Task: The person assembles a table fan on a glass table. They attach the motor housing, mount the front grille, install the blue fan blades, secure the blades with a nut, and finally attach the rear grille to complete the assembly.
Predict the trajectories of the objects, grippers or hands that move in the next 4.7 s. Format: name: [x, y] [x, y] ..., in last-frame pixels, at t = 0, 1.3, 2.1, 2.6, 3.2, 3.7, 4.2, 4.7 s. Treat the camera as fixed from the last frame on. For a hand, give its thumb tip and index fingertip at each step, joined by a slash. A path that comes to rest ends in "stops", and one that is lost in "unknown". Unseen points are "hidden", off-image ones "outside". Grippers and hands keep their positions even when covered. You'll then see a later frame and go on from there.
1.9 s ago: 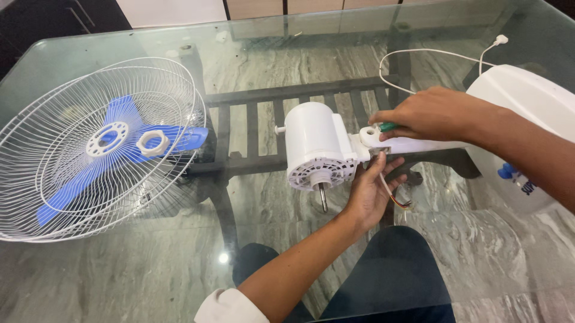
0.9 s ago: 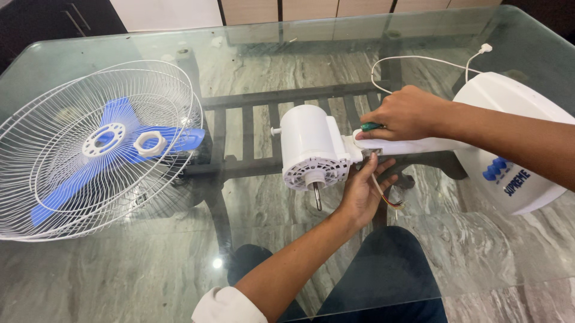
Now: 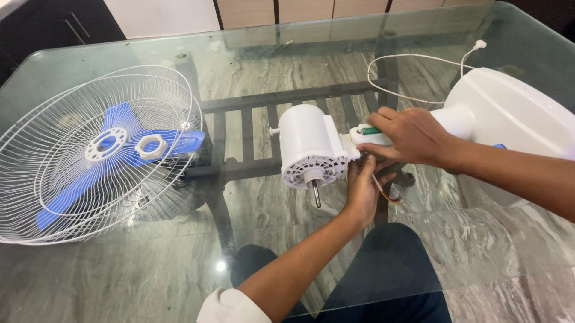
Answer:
white table fan body with motor: [431, 128] [433, 127] [436, 129] [424, 125] [424, 122] [428, 117] [420, 111] [422, 111]
green-handled screwdriver: [371, 131] [376, 131] [377, 147] [392, 150] [392, 149] [394, 143] [391, 131] [383, 121]
left hand: [370, 154]/[373, 147] [411, 182]/[391, 203] [288, 179]/[303, 132] [297, 187]/[312, 144] [309, 187]/[318, 150] [315, 184]/[308, 138] [315, 167]/[293, 125] [322, 169]/[288, 128]
right hand: [362, 151]/[373, 126] [363, 135]/[381, 122] [387, 148]/[377, 136] [397, 155]/[390, 136] [394, 148]/[391, 129] [394, 148]/[389, 120] [385, 142]/[384, 115] [369, 147]/[380, 113]

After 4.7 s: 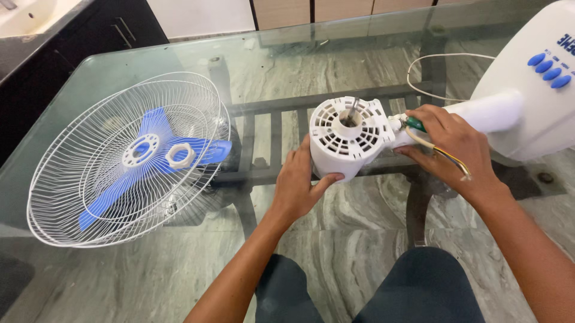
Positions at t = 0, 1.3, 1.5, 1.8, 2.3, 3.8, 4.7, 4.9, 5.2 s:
white table fan body with motor: [463, 116] [445, 123] stops
green-handled screwdriver: [415, 124] [340, 205] [339, 200] stops
white wire grille with perforated hub: [140, 150] [140, 150] [140, 150] [140, 150] [140, 150] [136, 147] [130, 136] [114, 104] [176, 49]
white plastic lock nut: [180, 155] [180, 155] [180, 155] [180, 155] [192, 142] hidden hidden hidden [229, 156]
left hand: [343, 177]/[308, 131] [309, 148]/[302, 139] [253, 126]/[239, 116] [227, 155]/[186, 133] [229, 144]/[217, 149] [237, 150]/[214, 149] [210, 133]/[204, 135] [207, 127]/[200, 128] [275, 146]/[266, 144]
right hand: [398, 153]/[412, 116] [327, 200]/[337, 196] stops

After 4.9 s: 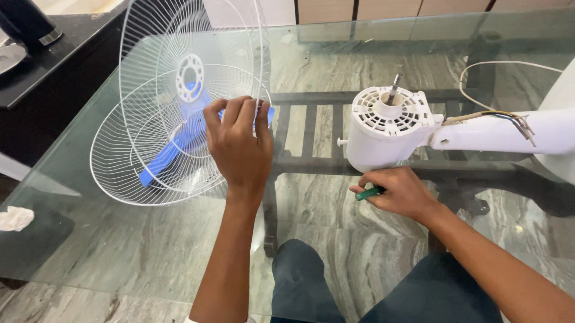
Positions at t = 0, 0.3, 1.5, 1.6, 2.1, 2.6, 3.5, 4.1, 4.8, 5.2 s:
green-handled screwdriver: [368, 193] [371, 194] hidden hidden hidden hidden [401, 162] [417, 301] [437, 82] [418, 62]
white wire grille with perforated hub: [190, 78] [250, 33] [396, 60] [397, 60] [411, 71] [402, 87] [391, 103] stops
white plastic lock nut: hidden [287, 130] [362, 174] [362, 175] [363, 180] [346, 166] [230, 123] [210, 108] [405, 83] [395, 79]
left hand: [267, 106]/[260, 106] [326, 129]/[318, 126] [390, 199]/[376, 197] [385, 197]/[377, 198] [387, 213]/[376, 211] [359, 204]/[348, 195] [237, 125]/[240, 108] [210, 104]/[195, 86] [420, 87]/[416, 59] [364, 111]/[358, 83]
right hand: [355, 193]/[364, 188] [357, 194]/[367, 189] [469, 143]/[446, 145] [465, 144]/[445, 144] [458, 149]/[440, 148] [450, 151]/[443, 145] [420, 185]/[420, 166] [395, 270]/[381, 252] [394, 126]/[400, 61] [406, 97]/[399, 57]

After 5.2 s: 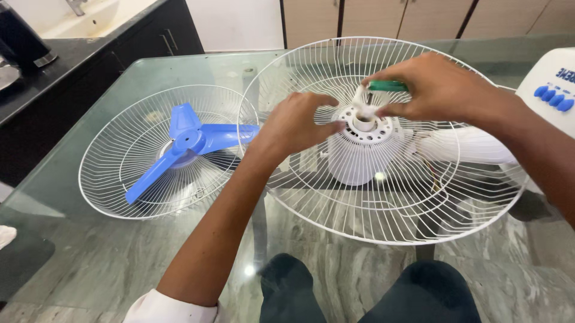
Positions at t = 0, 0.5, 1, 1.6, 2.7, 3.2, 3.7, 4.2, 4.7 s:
green-handled screwdriver: [386, 86] [376, 102] [375, 100] [371, 100] [375, 101] [388, 103] [387, 91] [376, 100] [375, 100]
white plastic lock nut: [364, 102] [364, 114] [366, 115] [362, 114] [364, 117] [363, 118] [368, 111] [363, 119] [364, 119]
left hand: [341, 131]/[335, 105] [347, 162]/[345, 114] [345, 159]/[348, 116] [345, 164]/[344, 108] [345, 165]/[344, 113] stops
right hand: [378, 117]/[370, 81] [373, 131]/[352, 102] [379, 130]/[357, 102] [362, 134]/[380, 104] [366, 138]/[381, 111] [378, 143]/[368, 97] [377, 131]/[365, 98] [371, 138]/[361, 107] [365, 137]/[381, 108]

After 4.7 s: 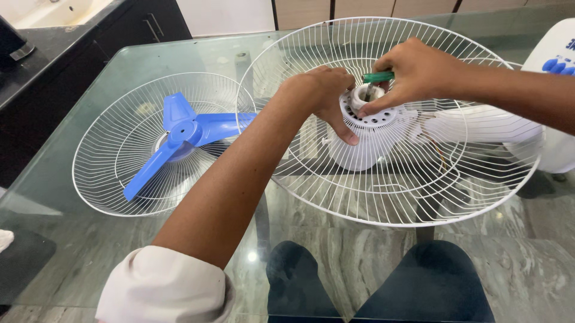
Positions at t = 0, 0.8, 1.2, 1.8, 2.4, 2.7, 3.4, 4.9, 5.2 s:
green-handled screwdriver: [378, 77] [391, 85] [406, 78] [408, 90] [390, 80] [409, 92] [403, 86] [394, 80] [395, 84]
right hand: [368, 117]/[384, 85] [384, 125]/[374, 83] [394, 123]/[393, 78] [387, 129]/[401, 105] [373, 126]/[383, 100] [386, 128]/[403, 105] [380, 126]/[399, 105] [374, 124]/[385, 97] [372, 123]/[381, 85]

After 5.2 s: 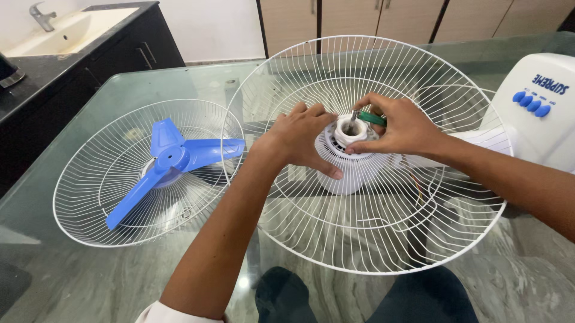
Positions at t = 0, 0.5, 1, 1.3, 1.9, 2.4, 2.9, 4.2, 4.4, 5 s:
white table fan body with motor: [454, 144] [454, 144] [454, 144] [454, 144] [442, 151] [447, 145] stops
green-handled screwdriver: [372, 118] [372, 123] [370, 124] [371, 127] [365, 141] [364, 141] [369, 164] [375, 155] stops
left hand: [333, 186]/[330, 120] [336, 188]/[334, 119] [335, 188]/[331, 122] [338, 186]/[332, 120] [237, 132]/[216, 103] [241, 131]/[223, 102] [349, 153]/[335, 130] [349, 173]/[336, 138] stops
right hand: [352, 155]/[360, 118] [351, 158]/[368, 129] [349, 157]/[354, 118] [349, 155]/[357, 122] [339, 157]/[349, 121] [337, 153]/[351, 116] [349, 159]/[363, 122] [346, 160]/[372, 141] [344, 161]/[373, 145] [352, 159]/[355, 124]

